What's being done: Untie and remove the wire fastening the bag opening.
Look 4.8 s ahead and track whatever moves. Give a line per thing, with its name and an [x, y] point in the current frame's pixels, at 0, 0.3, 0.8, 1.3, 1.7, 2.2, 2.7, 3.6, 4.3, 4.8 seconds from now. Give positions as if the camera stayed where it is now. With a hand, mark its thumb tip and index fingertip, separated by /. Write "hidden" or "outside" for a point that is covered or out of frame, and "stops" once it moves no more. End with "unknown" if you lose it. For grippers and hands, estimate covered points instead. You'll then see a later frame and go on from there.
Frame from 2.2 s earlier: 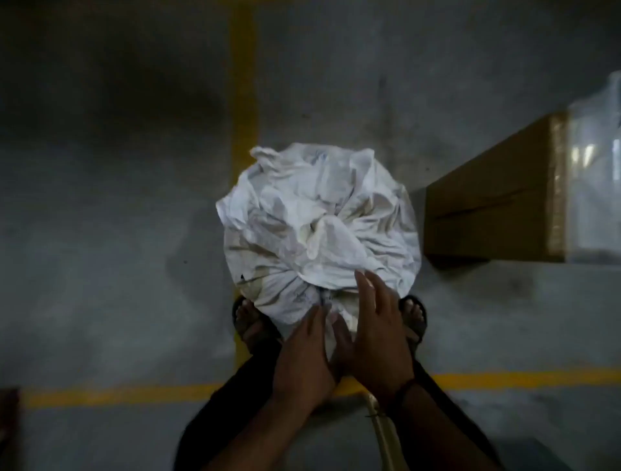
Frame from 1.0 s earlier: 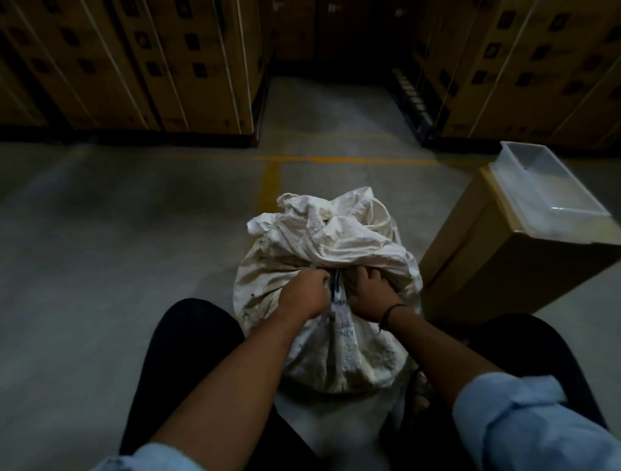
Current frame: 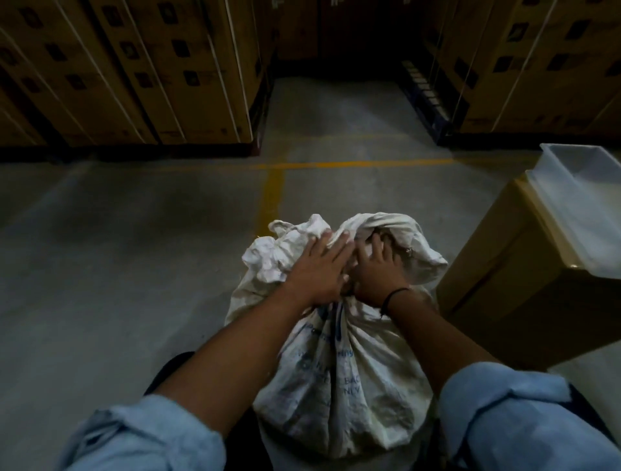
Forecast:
white woven sack with blue print: [335, 325] [334, 319] [333, 316] [326, 324] [325, 335] [317, 340] [312, 333] [313, 326] stops
thin black wire tie: [336, 286] [336, 286] [336, 286] [336, 286] [324, 301] [315, 315] [310, 322] [309, 315] [303, 315] [315, 287]
left hand: [349, 273]/[350, 239] [324, 252]/[316, 236] [264, 226]/[253, 225] [315, 276]/[332, 269] [307, 295]/[321, 279] [305, 322]/[307, 298] [304, 335]/[312, 337] [314, 328]/[308, 338] [300, 327]/[310, 308] [316, 309]/[302, 304]
right hand: [348, 281]/[361, 235] [343, 281]/[358, 240] [274, 254]/[286, 232] [278, 336]/[277, 325] [336, 304]/[335, 295] [332, 336]/[347, 339] [310, 366]/[318, 361] [313, 316]/[316, 307] [312, 323]/[319, 311] [319, 299]/[326, 305]

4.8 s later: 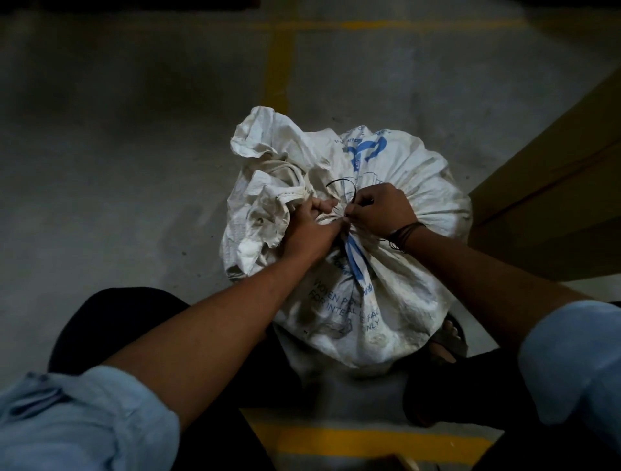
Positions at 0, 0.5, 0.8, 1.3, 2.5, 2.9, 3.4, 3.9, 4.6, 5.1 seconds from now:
thin black wire tie: [347, 192] [350, 193] [341, 205] [338, 206] [340, 210] [337, 212] [337, 216] [344, 218] stops
left hand: [344, 219]/[327, 212] [342, 217]/[335, 205] [342, 221]/[337, 207] [341, 223]/[339, 209] [340, 231]/[335, 209] [336, 234]/[333, 210] [339, 231]/[335, 207] [335, 232]/[334, 208] [337, 230]/[336, 206] [341, 230]/[341, 204]
right hand: [348, 206]/[356, 214] [348, 210]/[353, 215] [358, 222]/[344, 218] [358, 224]/[333, 214] [351, 225]/[334, 217] [347, 224]/[332, 218] [340, 225]/[330, 220] [355, 221]/[346, 210] [350, 226]/[350, 217] [351, 223]/[353, 212]

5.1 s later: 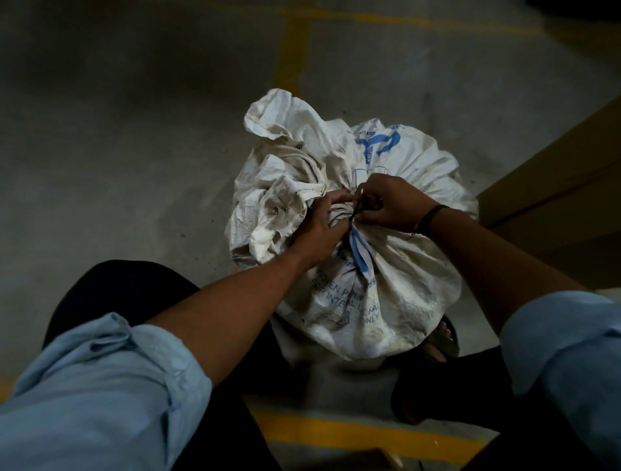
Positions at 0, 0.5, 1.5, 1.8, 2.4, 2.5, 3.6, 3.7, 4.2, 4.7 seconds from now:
thin black wire tie: [356, 207] [358, 210] [358, 210] [360, 205] [364, 195] [369, 187] [366, 193] [366, 195] [402, 176] [541, 122]
left hand: [348, 222]/[350, 196] [346, 221]/[347, 197] [349, 219]/[349, 198] [346, 221]/[349, 198] [348, 219]/[350, 195] [349, 218]/[350, 195] [356, 214]/[352, 200] [353, 212]/[353, 209] [398, 125]/[395, 132] [469, 24]/[452, 54]
right hand: [359, 216]/[361, 205] [356, 214]/[360, 207] [363, 200]/[368, 199] [368, 192]/[372, 195] [381, 173]/[389, 169] [381, 180]/[387, 182] [375, 204]/[374, 203] [378, 202]/[378, 196] [396, 182]/[387, 192] [536, 205]/[533, 231]

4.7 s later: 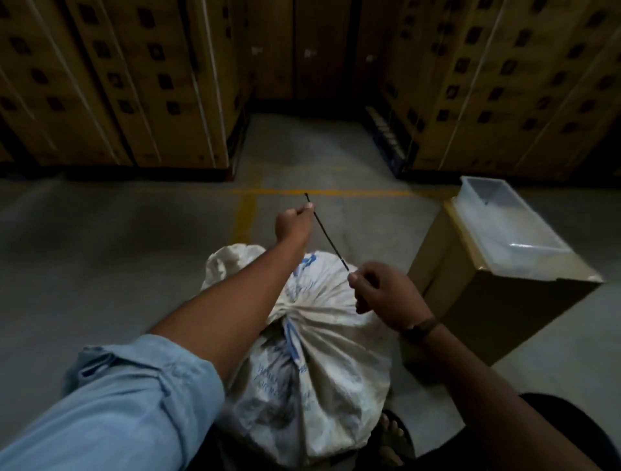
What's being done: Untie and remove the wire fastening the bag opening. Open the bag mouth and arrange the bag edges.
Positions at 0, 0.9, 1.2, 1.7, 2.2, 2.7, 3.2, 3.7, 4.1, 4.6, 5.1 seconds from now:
white woven sack with blue print: [303, 350] [303, 350] [303, 350] [303, 350] [303, 350] [303, 350] [303, 350] [277, 341] [275, 332] [276, 329] [283, 321]
thin black wire tie: [330, 238] [515, 220] [481, 224] [504, 230] [501, 226] [510, 215] [503, 218] stops
left hand: [313, 202]/[313, 213] [505, 180]/[484, 185] [486, 192]/[479, 191] [486, 202]/[487, 193] [491, 205]/[485, 199] [481, 207]/[477, 195] [315, 279]/[316, 269] [239, 273]/[242, 264] [230, 247]/[231, 236] [259, 267]/[252, 240] [295, 271]/[284, 249]
right hand: [352, 275]/[356, 289] [544, 235]/[544, 240] [542, 233]/[539, 239] [542, 234]/[538, 235] [518, 229]/[522, 226] [496, 221]/[495, 220] [351, 244]/[346, 248] [266, 298]/[266, 300] [263, 282]/[256, 284] [274, 264]/[272, 261] [321, 259]/[307, 242]

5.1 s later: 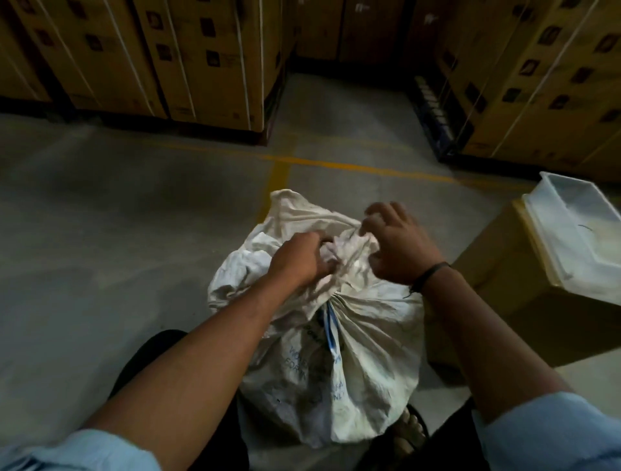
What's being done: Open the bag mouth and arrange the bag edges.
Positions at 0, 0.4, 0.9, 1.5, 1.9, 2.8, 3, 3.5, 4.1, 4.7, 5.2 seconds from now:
white woven sack with blue print: [325, 316] [329, 303] [329, 297] [329, 304] [327, 303] [331, 307] [336, 306] [340, 300] [346, 305] [339, 305] [339, 308]
left hand: [343, 263]/[332, 236] [378, 283]/[378, 243] [373, 247]/[374, 238] [368, 297]/[360, 278] [395, 276]/[398, 252] [390, 262]/[414, 232] [404, 248]/[425, 218] [371, 290]/[374, 252] [384, 313]/[381, 257] [368, 316]/[381, 283] [360, 317]/[373, 306]
right hand: [376, 254]/[362, 234] [371, 270]/[371, 240] [417, 265]/[413, 238] [402, 260]/[388, 250] [383, 276]/[391, 246] [400, 304]/[417, 309] [396, 297]/[407, 266] [416, 276]/[404, 244] [408, 278]/[407, 263] [380, 318]/[381, 283] [381, 353]/[376, 278]

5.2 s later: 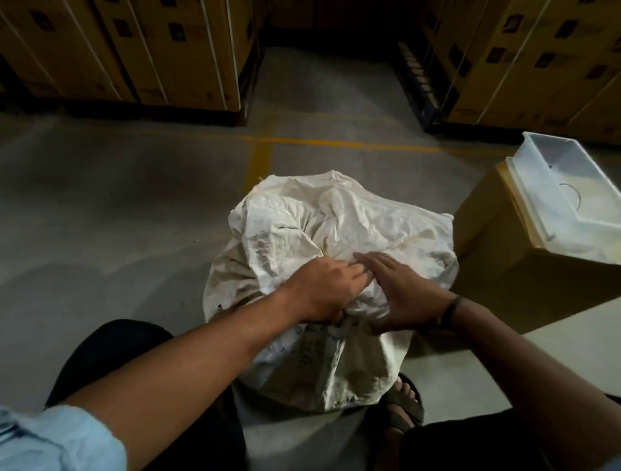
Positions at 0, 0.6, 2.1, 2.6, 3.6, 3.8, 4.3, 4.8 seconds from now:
white woven sack with blue print: [325, 286] [320, 280] [303, 288] [315, 289] [322, 309] [312, 322] [310, 312] [304, 310]
left hand: [340, 294]/[354, 282] [317, 312]/[321, 292] [323, 365]/[301, 354] [336, 377]/[337, 359] [335, 372]/[338, 342] [296, 399]/[297, 382] [322, 297]/[329, 257] [304, 236]/[303, 197]
right hand: [362, 328]/[356, 254] [338, 316]/[333, 273] [319, 347]/[312, 325] [382, 406]/[355, 346] [365, 374]/[361, 365] [339, 448]/[339, 408] [335, 265]/[350, 208] [300, 245]/[340, 193]

